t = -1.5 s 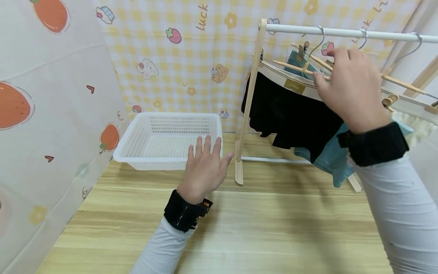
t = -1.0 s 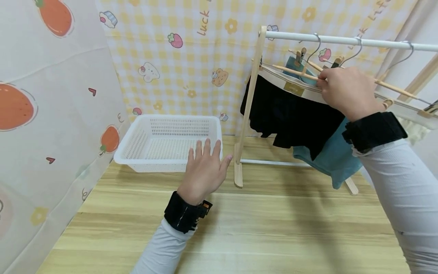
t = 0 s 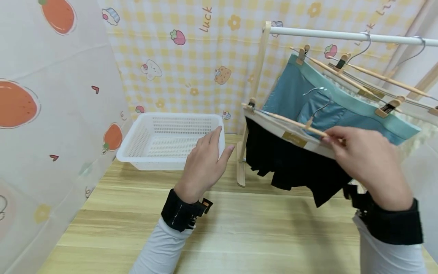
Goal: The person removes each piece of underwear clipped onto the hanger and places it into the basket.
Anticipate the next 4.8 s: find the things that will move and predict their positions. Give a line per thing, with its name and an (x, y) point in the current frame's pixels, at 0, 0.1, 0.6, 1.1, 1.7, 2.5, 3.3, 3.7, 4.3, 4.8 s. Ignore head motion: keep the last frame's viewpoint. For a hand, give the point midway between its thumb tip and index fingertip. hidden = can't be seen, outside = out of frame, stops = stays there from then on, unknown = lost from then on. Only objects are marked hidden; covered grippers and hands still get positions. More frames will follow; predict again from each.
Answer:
black boxer briefs with beige waistband: (294, 160) (286, 165) (262, 177) (251, 176) (250, 186) (264, 199) (260, 200) (259, 199) (260, 198) (264, 201)
wooden clip hanger: (307, 127) (296, 135) (276, 150) (274, 146) (270, 146) (266, 145) (245, 153) (238, 147) (235, 146) (234, 144)
left hand: (224, 135) (223, 130) (218, 131) (211, 132) (210, 131) (223, 126) (245, 150) (237, 145) stops
right hand: (320, 138) (309, 144) (288, 157) (287, 153) (283, 152) (278, 151) (267, 153) (280, 148) (281, 144) (276, 141)

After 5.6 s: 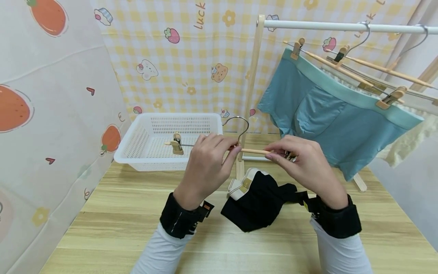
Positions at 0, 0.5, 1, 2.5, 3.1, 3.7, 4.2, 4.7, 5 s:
black boxer briefs with beige waistband: (259, 200) (259, 200) (271, 197) (199, 150) stops
wooden clip hanger: (237, 148) (264, 131) (266, 130) (271, 128) (335, 93) (316, 61) (298, 58) (294, 66) (289, 66)
left hand: (238, 146) (259, 176) (262, 208) (160, 127) (170, 123) (175, 124) (192, 126) (194, 127) (195, 127)
right hand: (265, 156) (290, 142) (293, 141) (297, 139) (359, 119) (342, 75) (324, 64) (321, 72) (354, 54)

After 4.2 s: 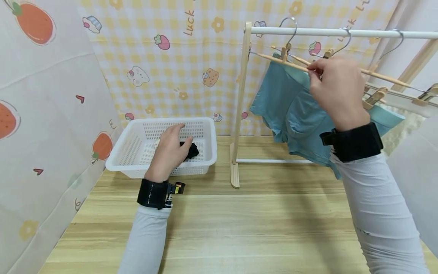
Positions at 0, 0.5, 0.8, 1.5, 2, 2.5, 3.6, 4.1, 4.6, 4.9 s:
teal boxer briefs: (313, 116) (313, 116) (313, 116) (323, 118) (339, 121) (343, 164) (253, 169) (251, 170) (250, 173) (246, 175)
wooden clip hanger: (285, 62) (281, 70) (277, 70) stops
wooden clip hanger: (323, 71) (323, 71) (323, 71) (324, 71) (348, 66) (346, 123) (260, 134) (254, 137) (253, 139) (251, 139)
left hand: (184, 131) (187, 131) (188, 132) (189, 132) (189, 133) (191, 133) (171, 118) (181, 118) (197, 130) (195, 130)
right hand: (310, 68) (307, 75) (337, 58) (359, 85) (389, 80) (394, 133) (298, 140) (287, 143) (284, 142) (281, 143)

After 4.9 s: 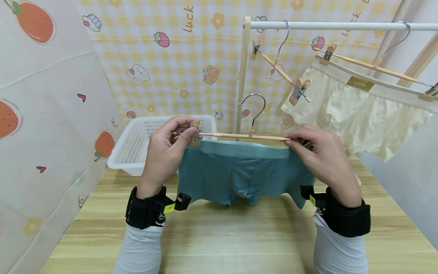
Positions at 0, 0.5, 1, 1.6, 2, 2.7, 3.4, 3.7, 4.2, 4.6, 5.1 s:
teal boxer briefs: (245, 172) (268, 183) (282, 186) (273, 189) (270, 190) (270, 184) (261, 200) stops
wooden clip hanger: (250, 136) (248, 136) (250, 135) (230, 146) (228, 146) (225, 143) (225, 143) (223, 142) (224, 144) (231, 147) (250, 134)
left hand: (194, 128) (193, 127) (194, 123) (226, 142) (226, 144) (224, 141) (223, 142) (222, 141) (224, 143) (230, 145) (255, 177)
right hand: (282, 140) (280, 141) (281, 140) (263, 147) (261, 149) (276, 141) (278, 140) (277, 138) (260, 141) (251, 151) (269, 139)

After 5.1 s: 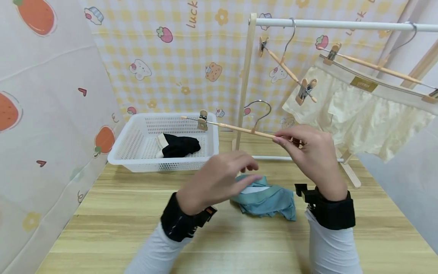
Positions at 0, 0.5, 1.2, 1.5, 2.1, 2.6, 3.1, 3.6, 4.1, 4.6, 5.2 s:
teal boxer briefs: (265, 199) (271, 200) (266, 202) (251, 177) (176, 128) (162, 141) (148, 150) stops
wooden clip hanger: (253, 132) (256, 132) (259, 130) (264, 128) (263, 129) (261, 130) (264, 129) (277, 125) (374, 95) (362, 74) (337, 57)
left hand: (258, 175) (272, 204) (259, 194) (242, 169) (166, 120) (156, 130) (179, 128) (186, 127) (188, 129) stops
right hand: (272, 138) (275, 137) (279, 137) (284, 136) (282, 135) (280, 137) (283, 136) (298, 134) (396, 112) (393, 82) (364, 62)

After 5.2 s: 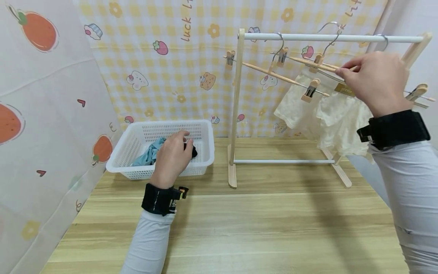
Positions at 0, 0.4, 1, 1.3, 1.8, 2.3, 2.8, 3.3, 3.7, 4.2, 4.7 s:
cream boxer briefs: (339, 118) (339, 118) (339, 118) (339, 118) (344, 117) (350, 111) (352, 138) (325, 177) (281, 182) (235, 173) (229, 171)
wooden clip hanger: (320, 65) (313, 73) (308, 74) stops
wooden clip hanger: (334, 67) (334, 67) (334, 67) (334, 67) (363, 75) (372, 64) (372, 97) (339, 142) (296, 150) (247, 141) (242, 141)
left hand: (187, 136) (188, 136) (188, 136) (188, 137) (189, 137) (189, 137) (190, 137) (188, 137) (195, 134) (195, 128) (197, 135)
right hand: (344, 70) (332, 79) (375, 60) (373, 74) (370, 79) (382, 68) (385, 99) (352, 146) (307, 153) (255, 143) (248, 143)

